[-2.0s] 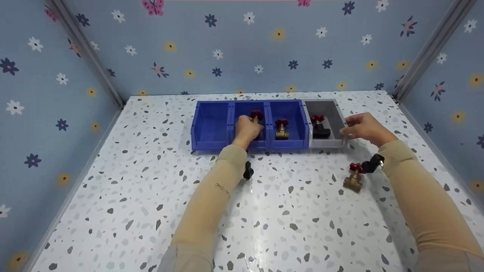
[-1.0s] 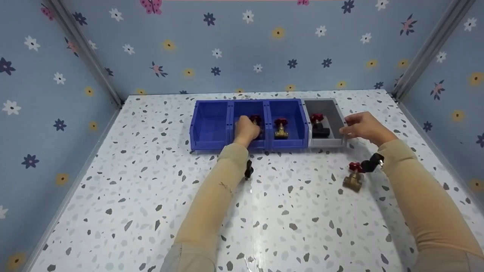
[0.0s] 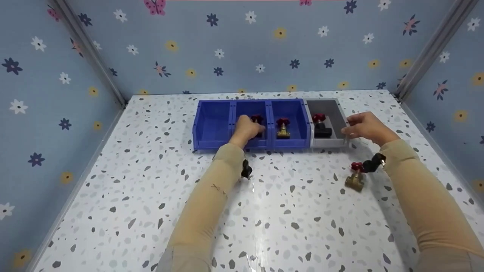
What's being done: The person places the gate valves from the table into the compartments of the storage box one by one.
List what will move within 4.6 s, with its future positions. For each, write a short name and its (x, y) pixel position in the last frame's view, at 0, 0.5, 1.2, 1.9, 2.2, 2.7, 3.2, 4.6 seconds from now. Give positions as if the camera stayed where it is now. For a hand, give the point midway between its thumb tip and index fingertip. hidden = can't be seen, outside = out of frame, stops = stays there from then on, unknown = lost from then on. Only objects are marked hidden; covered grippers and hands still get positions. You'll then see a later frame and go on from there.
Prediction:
left hand: (256, 124) (256, 122) (254, 114) (254, 114) (256, 115) (255, 116) (251, 118) (286, 132)

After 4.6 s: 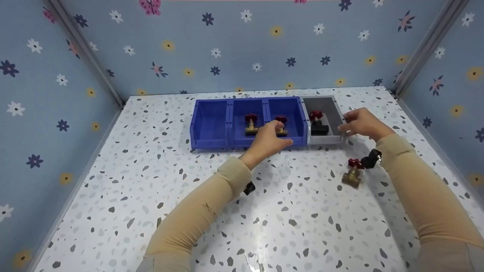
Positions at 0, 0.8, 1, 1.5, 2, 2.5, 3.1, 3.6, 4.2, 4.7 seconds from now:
left hand: (283, 130) (303, 141) (309, 144) (319, 152) (325, 156) (336, 164) (344, 168) (345, 177) (348, 180) (352, 181)
right hand: (333, 120) (332, 121) (332, 121) (332, 121) (333, 121) (333, 115) (334, 111) stops

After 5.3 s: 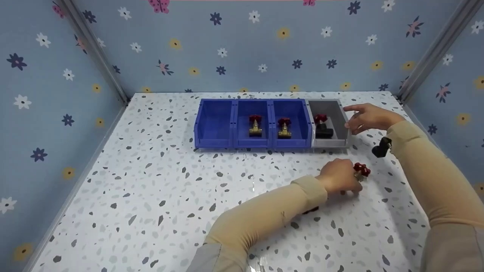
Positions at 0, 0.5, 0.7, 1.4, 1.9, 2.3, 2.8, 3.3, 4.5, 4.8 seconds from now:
brass gate valve with red handwheel: (359, 176) (349, 173) (345, 170) (336, 163) (331, 161) (327, 155) (315, 146) (302, 136) (268, 116) (259, 113)
left hand: (349, 183) (338, 176) (334, 173) (326, 167) (321, 164) (318, 157) (309, 150) (297, 139) (264, 119) (256, 116)

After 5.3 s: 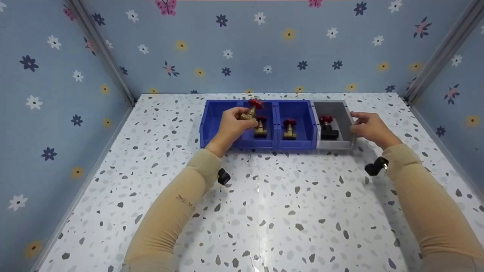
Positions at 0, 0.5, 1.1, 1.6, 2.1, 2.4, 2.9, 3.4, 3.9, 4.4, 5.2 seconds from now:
brass gate valve with red handwheel: (252, 111) (236, 109) (226, 106) (223, 106) (223, 110) (222, 113) (223, 116) (226, 120) (227, 123) stops
left hand: (249, 113) (234, 110) (224, 108) (222, 107) (221, 109) (221, 112) (221, 116) (223, 119) (225, 124) (222, 123) (220, 122)

